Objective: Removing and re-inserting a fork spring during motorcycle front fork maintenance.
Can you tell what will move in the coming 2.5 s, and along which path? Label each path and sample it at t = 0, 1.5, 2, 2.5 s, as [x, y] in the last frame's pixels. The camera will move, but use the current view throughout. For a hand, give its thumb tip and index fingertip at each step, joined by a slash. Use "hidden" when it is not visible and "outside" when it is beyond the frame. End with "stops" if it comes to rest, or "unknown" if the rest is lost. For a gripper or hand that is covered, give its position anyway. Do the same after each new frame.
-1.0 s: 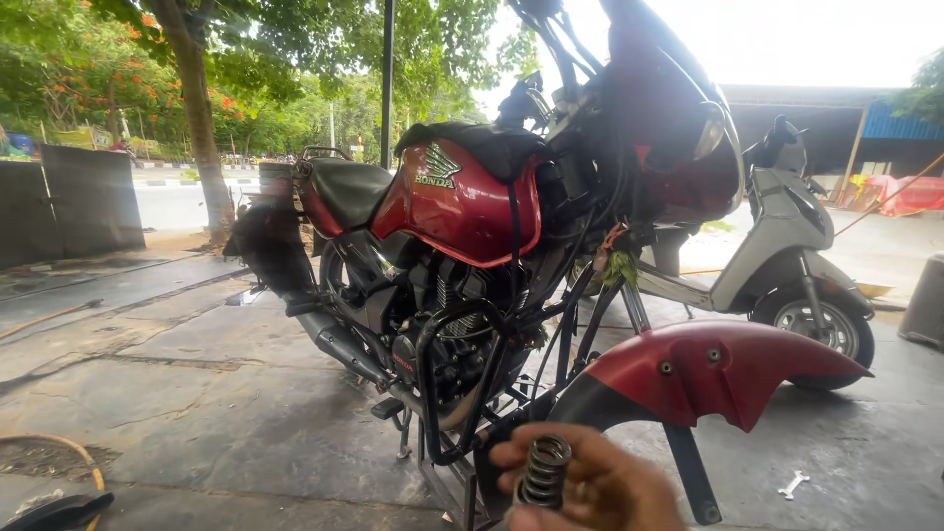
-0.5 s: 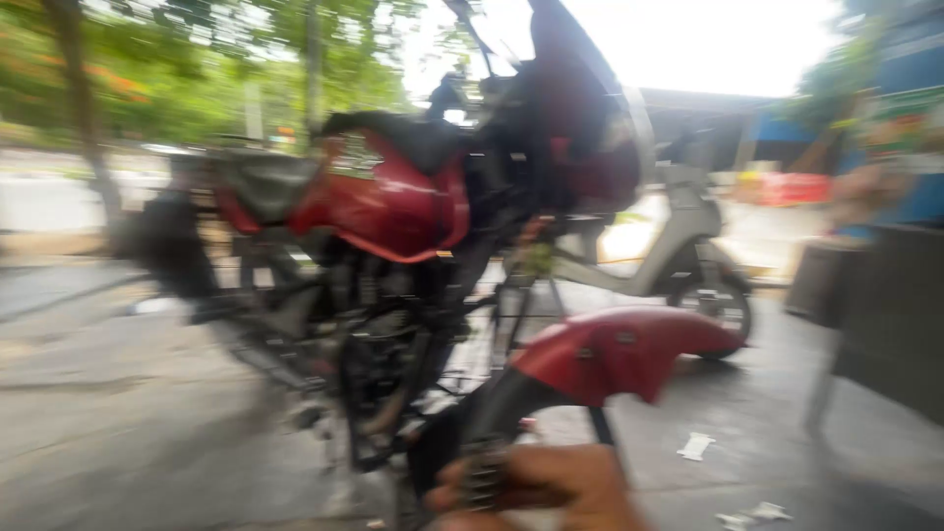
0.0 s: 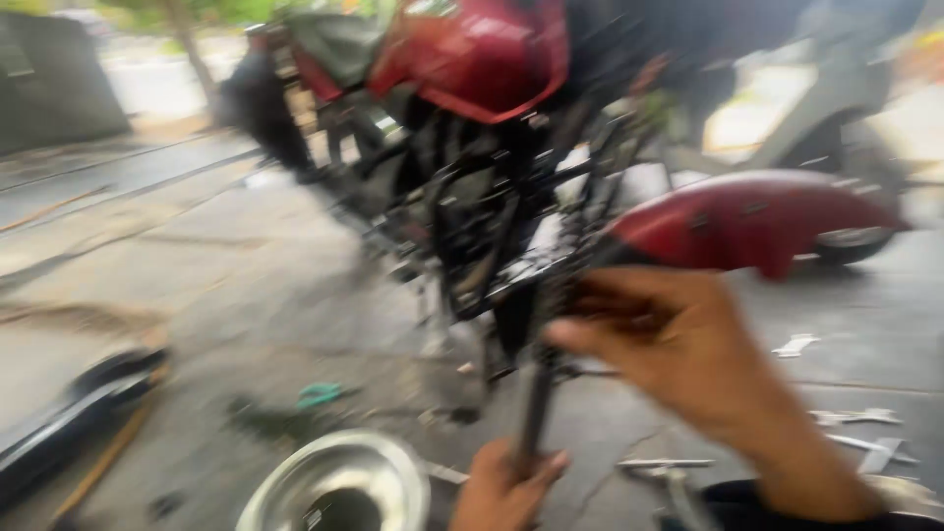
metal coil fork spring: [553, 295] [467, 393] hidden hidden
motorcycle fork tube: hidden [518, 526] [488, 508] [467, 496]
right hand: [567, 342]/[560, 303] outside unknown

